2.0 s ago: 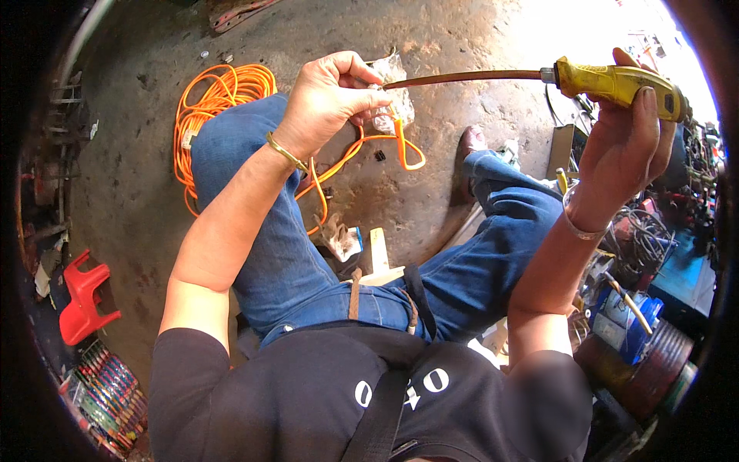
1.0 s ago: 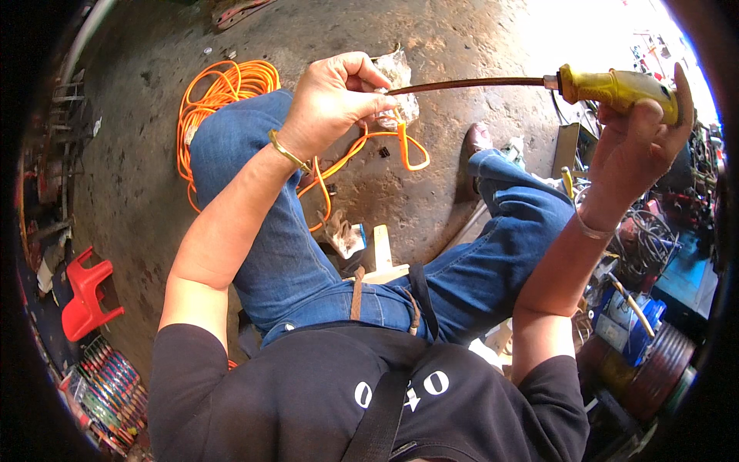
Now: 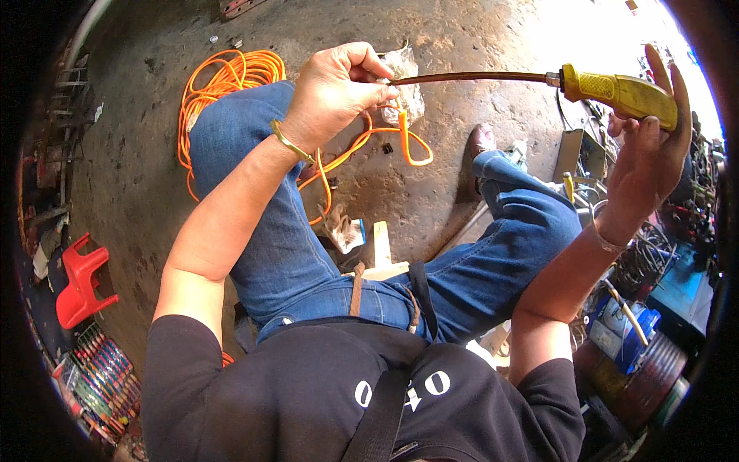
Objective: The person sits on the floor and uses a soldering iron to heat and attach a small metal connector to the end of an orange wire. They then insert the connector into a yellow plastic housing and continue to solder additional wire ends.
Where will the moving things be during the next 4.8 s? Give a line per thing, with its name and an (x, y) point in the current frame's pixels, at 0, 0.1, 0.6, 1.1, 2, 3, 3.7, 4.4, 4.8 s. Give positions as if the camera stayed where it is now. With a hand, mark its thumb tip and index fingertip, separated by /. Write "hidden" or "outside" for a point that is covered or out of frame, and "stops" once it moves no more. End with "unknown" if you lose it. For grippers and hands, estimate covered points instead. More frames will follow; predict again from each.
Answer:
yellow-handled screwdriver: (575, 83) (575, 84) (571, 86) (570, 93) (562, 88) (562, 94) (556, 90) (546, 94) (550, 90)
orange extension cord with metal prongs: (403, 119) (403, 118) (402, 119) (400, 116) (395, 112) (394, 116) (388, 105) (381, 101) (380, 95)
left hand: (395, 91)/(388, 79) (395, 92)/(388, 81) (393, 92)/(387, 82) (390, 91)/(384, 79) (387, 82)/(376, 73) (386, 87)/(377, 78) (379, 76)/(369, 68) (369, 76)/(364, 68) (365, 69)/(360, 61)
right hand: (646, 104)/(659, 77) (648, 103)/(667, 77) (637, 111)/(657, 72) (634, 106)/(668, 79) (632, 100)/(665, 67) (626, 106)/(645, 80) (619, 111)/(626, 85) (606, 107)/(613, 87) (613, 112)/(613, 86)

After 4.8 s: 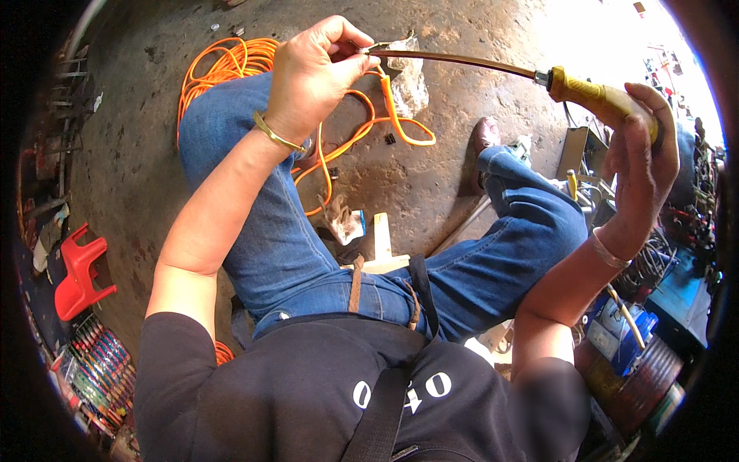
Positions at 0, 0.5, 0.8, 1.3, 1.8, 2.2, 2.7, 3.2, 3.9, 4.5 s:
yellow-handled screwdriver: (562, 85) (557, 80) (555, 76) (546, 77) (539, 75) (533, 86) (542, 96) (528, 90) (593, 85) (542, 90)
orange extension cord with metal prongs: (386, 83) (382, 76) (376, 70) (372, 70) (369, 73) (368, 75) (370, 77) (361, 77) (364, 84) (350, 84)
left hand: (370, 56)/(366, 48) (360, 50)/(360, 42) (357, 47)/(353, 38) (355, 47)/(350, 37) (354, 48)/(351, 38) (348, 52)/(349, 40) (345, 51)/(349, 41) (348, 61)/(350, 54) (341, 33)/(356, 43) (327, 29)/(335, 40)
right hand: (627, 112)/(626, 85) (618, 112)/(620, 81) (622, 99)/(609, 88) (607, 110)/(614, 81) (605, 97)/(600, 80) (578, 122)/(608, 91) (592, 130)/(618, 105) (592, 99)/(589, 91) (626, 117)/(597, 92) (560, 133)/(523, 108)

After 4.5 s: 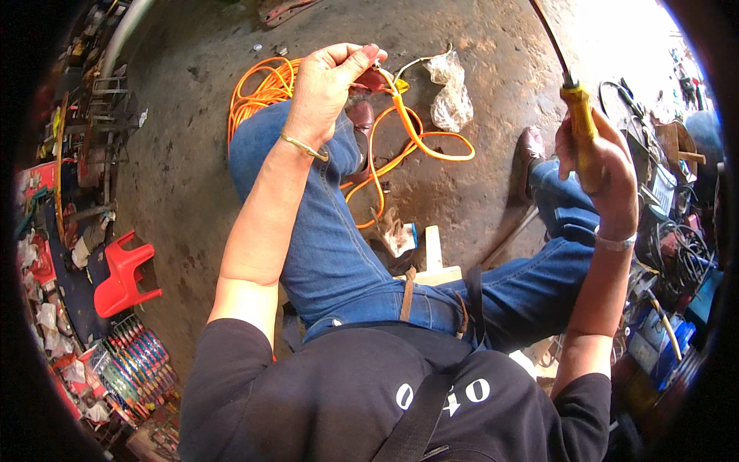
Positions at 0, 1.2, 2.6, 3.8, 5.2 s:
yellow-handled screwdriver: (575, 98) (524, 130) (521, 129) (545, 103) (508, 190)
orange extension cord with metal prongs: (398, 102) (393, 90) (380, 93) (360, 65) (434, 185)
left hand: (372, 50)/(381, 60) (360, 47)/(372, 47) (357, 47)/(366, 42) (329, 30)/(341, 26) (388, 145)/(395, 141)
right hand: (594, 139)/(560, 117) (536, 155)/(541, 126) (532, 148)/(536, 118) (546, 124)/(547, 103) (414, 151)/(409, 156)

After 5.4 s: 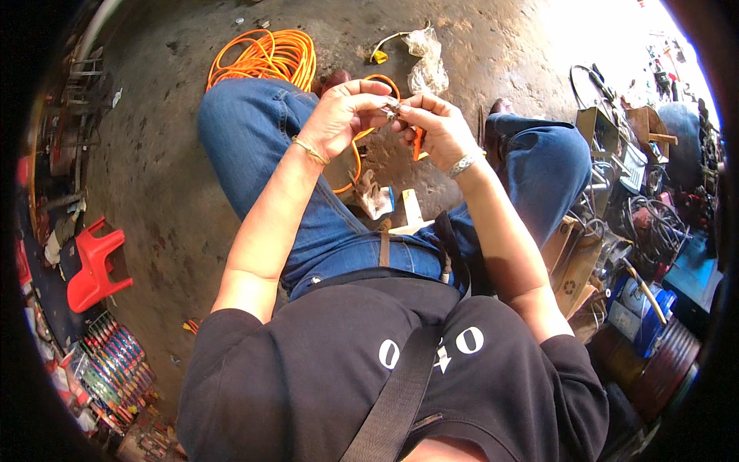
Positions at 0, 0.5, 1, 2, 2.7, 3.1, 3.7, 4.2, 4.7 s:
orange extension cord with metal prongs: (418, 134) (418, 134) (396, 126) (396, 131) (404, 113) (413, 108) (427, 119) (436, 108) (485, 78)
yellow plastic plug housing: (380, 57) (380, 57) (380, 57) (380, 57) (380, 57) (380, 57) (371, 67) (395, 57) outside
left hand: (377, 94)/(385, 90) (387, 97)/(393, 91) (372, 101)/(375, 97) (359, 90)/(364, 87) (364, 87)/(371, 88) (379, 77)/(376, 79) (376, 74)/(359, 75) (390, 62)/(390, 59) outside
right hand: (403, 105)/(398, 107) (407, 107)/(400, 112) (391, 123)/(387, 126) (386, 135)/(388, 125) (401, 103)/(399, 99) (405, 105)/(402, 104) (421, 117)/(419, 116) (429, 103)/(426, 97) (478, 34)/(480, 22)

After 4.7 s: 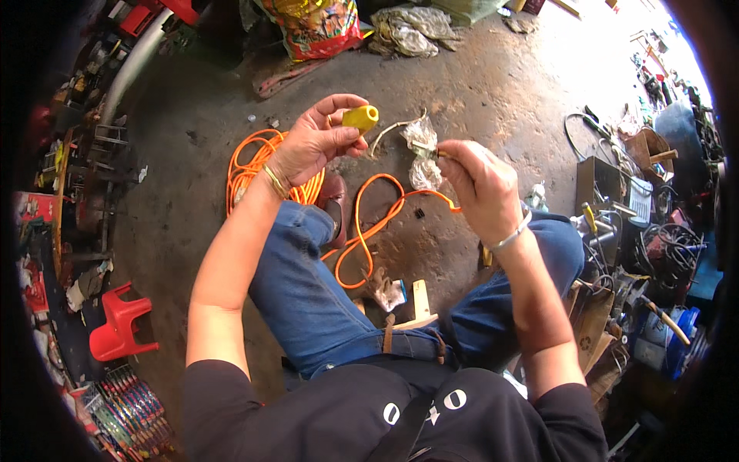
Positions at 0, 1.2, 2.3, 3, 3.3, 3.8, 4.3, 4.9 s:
orange extension cord with metal prongs: (454, 206) (455, 188) (463, 200) (450, 187) (468, 204) stops
yellow plastic plug housing: (360, 118) (398, 119) (397, 126) (402, 135) (403, 134) (404, 132) (405, 134) (396, 122)
left hand: (355, 132)/(366, 101) (398, 132)/(404, 105) (395, 141)/(403, 110) (399, 147)/(409, 121) (400, 149)/(411, 121) (404, 145)/(410, 117) (404, 146)/(410, 118) (395, 127)/(398, 106)
right hand: (445, 161)/(445, 148) (441, 137)/(435, 112) (435, 138)/(436, 129) (434, 149)/(437, 140) (434, 145)/(435, 137) (432, 140)/(434, 130) (433, 140)/(436, 138) (438, 143)/(437, 129)

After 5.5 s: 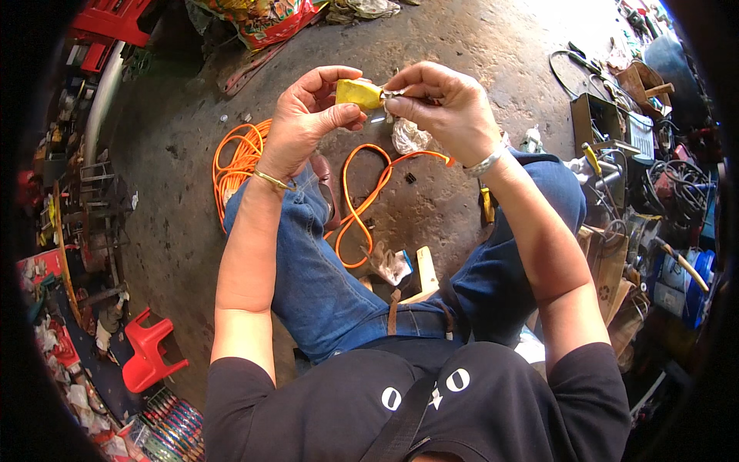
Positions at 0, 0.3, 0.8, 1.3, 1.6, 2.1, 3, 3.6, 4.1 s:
yellow plastic plug housing: (358, 94) (358, 95) (360, 93) (366, 76) stops
left hand: (358, 108)/(360, 76) (361, 108)/(360, 76) (358, 93)/(366, 66) (369, 84)/(365, 53) (372, 86)/(363, 52) (369, 88)/(365, 52) (365, 80)/(369, 60) (371, 83)/(366, 51) (371, 85)/(369, 54)
right hand: (391, 101)/(390, 85) (400, 107)/(396, 91) (398, 103)/(403, 90) (405, 89)/(420, 79) (407, 85)/(420, 75) (403, 91)/(409, 83) (400, 82)/(409, 74) (404, 81)/(404, 76) (404, 87)/(412, 84)

